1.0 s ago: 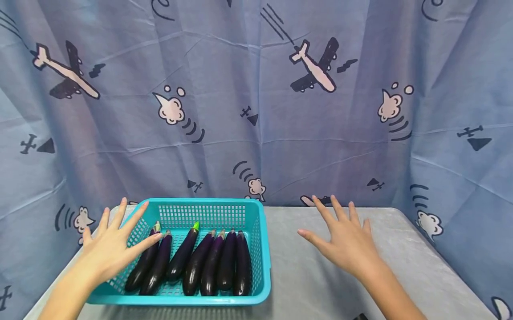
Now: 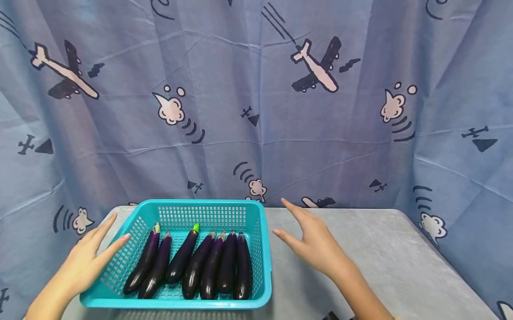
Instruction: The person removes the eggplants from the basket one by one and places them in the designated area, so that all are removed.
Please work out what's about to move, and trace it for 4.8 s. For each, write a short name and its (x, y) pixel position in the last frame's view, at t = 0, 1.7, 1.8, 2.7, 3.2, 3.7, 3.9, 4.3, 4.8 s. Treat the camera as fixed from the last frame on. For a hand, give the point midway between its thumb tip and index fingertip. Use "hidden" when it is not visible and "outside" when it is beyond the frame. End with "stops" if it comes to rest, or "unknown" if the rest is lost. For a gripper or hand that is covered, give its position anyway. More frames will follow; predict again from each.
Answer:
right hand: (286, 213) (244, 219) (242, 220) (237, 233) (234, 243) (231, 244) (235, 248) (234, 250) (230, 247)

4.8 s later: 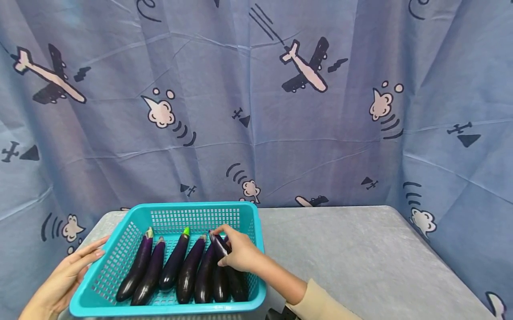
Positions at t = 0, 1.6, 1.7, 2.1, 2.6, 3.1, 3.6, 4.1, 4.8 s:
dark purple eggplant: (232, 271) (234, 244) (237, 242) (246, 239) (255, 238) (271, 239) (284, 242) (291, 245) (294, 250)
right hand: (224, 248) (239, 217) (243, 215) (251, 214) (262, 209) (276, 210) (290, 215) (296, 218) (300, 227)

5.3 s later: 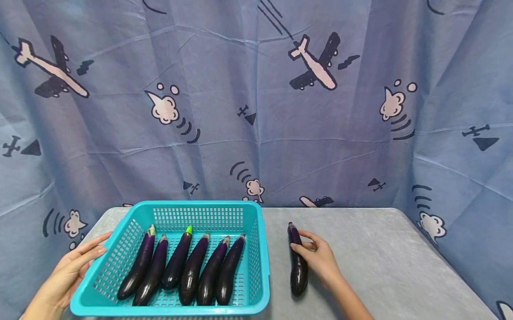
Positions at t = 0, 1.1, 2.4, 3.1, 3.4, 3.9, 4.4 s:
right hand: (303, 237) (301, 242) (306, 242) (306, 237) (300, 231) (285, 225) (269, 222)

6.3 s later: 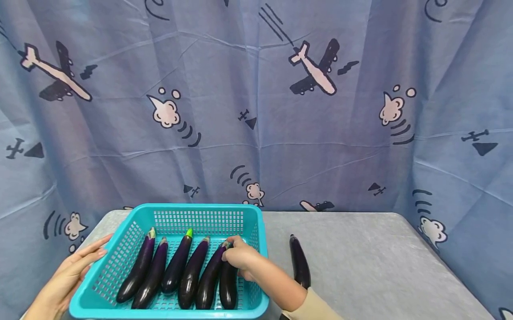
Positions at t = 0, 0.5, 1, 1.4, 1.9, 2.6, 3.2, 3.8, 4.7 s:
dark purple eggplant: (228, 276) (228, 277) (226, 278) (225, 277) (223, 273) (219, 263) (216, 259) (218, 253) (250, 251)
right hand: (233, 249) (231, 257) (229, 262) (227, 265) (230, 255) (229, 247) (226, 242) (228, 236) (260, 231)

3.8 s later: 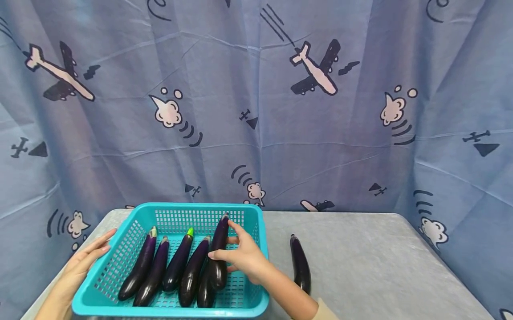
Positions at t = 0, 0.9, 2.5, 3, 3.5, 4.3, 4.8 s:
dark purple eggplant: (219, 252) (247, 252) (303, 256) (311, 253) (319, 263) (319, 270) (322, 276)
right hand: (229, 235) (261, 231) (313, 237) (325, 238) (327, 246) (326, 254) (324, 258)

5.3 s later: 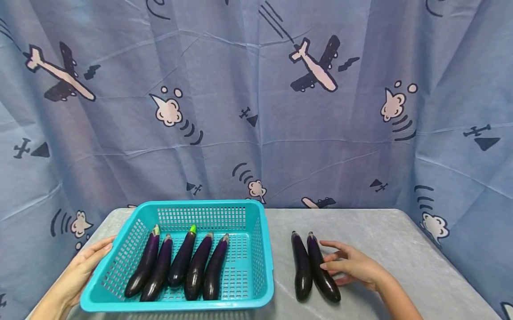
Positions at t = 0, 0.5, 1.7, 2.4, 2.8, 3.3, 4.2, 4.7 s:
right hand: (330, 252) (333, 243) (299, 215) (277, 209) (258, 207) (236, 214) (229, 230) (223, 242)

